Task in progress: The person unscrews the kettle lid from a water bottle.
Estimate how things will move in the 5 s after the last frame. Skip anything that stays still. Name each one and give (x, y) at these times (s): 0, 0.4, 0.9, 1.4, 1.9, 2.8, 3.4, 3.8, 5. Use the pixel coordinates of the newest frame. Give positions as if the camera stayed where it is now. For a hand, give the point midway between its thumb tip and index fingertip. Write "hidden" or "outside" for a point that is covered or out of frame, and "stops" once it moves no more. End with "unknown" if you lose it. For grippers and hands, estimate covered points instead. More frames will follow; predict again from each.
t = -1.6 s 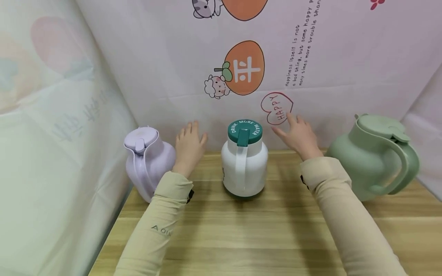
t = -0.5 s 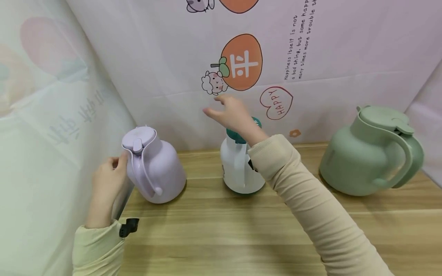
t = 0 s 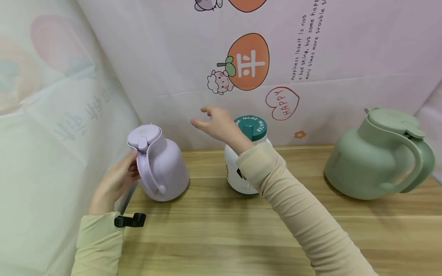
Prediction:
purple kettle: (161, 166) (161, 166) (161, 167) (170, 168) (182, 172) stops
purple kettle lid: (144, 136) (144, 136) (144, 136) (154, 138) (167, 138) stops
left hand: (146, 155) (146, 155) (149, 156) (158, 158) (171, 161) (175, 164) (174, 166) (176, 166) (174, 162)
right hand: (201, 116) (200, 126) (190, 132) (187, 134) (175, 138) (177, 139) (174, 141) (175, 141) (170, 138)

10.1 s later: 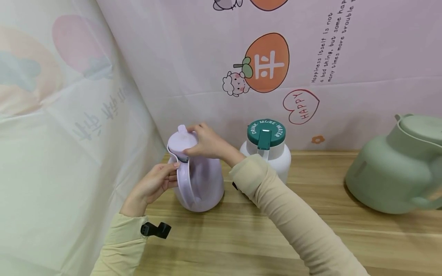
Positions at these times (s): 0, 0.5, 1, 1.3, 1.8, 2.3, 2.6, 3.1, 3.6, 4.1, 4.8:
right hand: (190, 141) (181, 146) (185, 143) (180, 143) (184, 141) (183, 142) (184, 141) (192, 141) (184, 145) (189, 141) (182, 143)

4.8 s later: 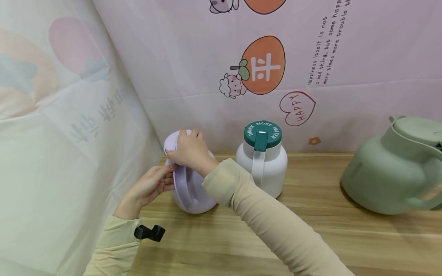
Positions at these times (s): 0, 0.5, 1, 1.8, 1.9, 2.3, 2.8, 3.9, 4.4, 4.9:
purple kettle: (193, 182) (194, 183) (194, 182) (195, 179) (195, 179) (195, 177) (195, 177) (191, 177) (189, 175) (183, 174)
purple kettle lid: (178, 143) (177, 144) (177, 143) (184, 130) (188, 129) (201, 133) (215, 151) (225, 187) (224, 189) (217, 188)
left hand: (184, 169) (184, 169) (183, 170) (183, 169) (183, 170) (184, 169) (185, 170) (181, 168) (179, 168) (171, 166)
right hand: (179, 145) (179, 145) (178, 140) (193, 123) (197, 122) (214, 126) (229, 146) (239, 182) (235, 184) (228, 184)

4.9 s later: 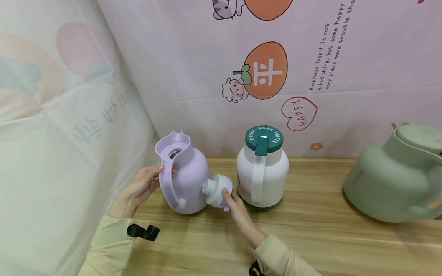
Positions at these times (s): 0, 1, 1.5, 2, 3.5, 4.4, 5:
purple kettle: (184, 176) (169, 173) hidden hidden (170, 172) stops
purple kettle lid: (218, 191) (205, 187) (212, 191) (212, 194) (213, 197) (216, 200) (216, 200)
left hand: (172, 168) (156, 166) unknown
right hand: (228, 188) (216, 187) (223, 191) (223, 194) (229, 200) (231, 176) (267, 123)

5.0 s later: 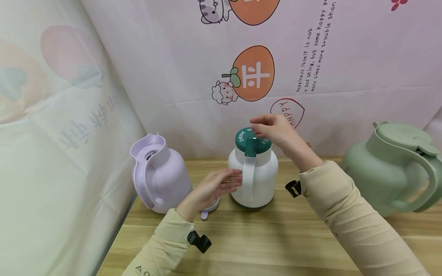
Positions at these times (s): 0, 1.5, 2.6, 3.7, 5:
left hand: (241, 171) (250, 167) (256, 170) (260, 170) (257, 173)
right hand: (256, 124) (251, 134) (252, 137) stops

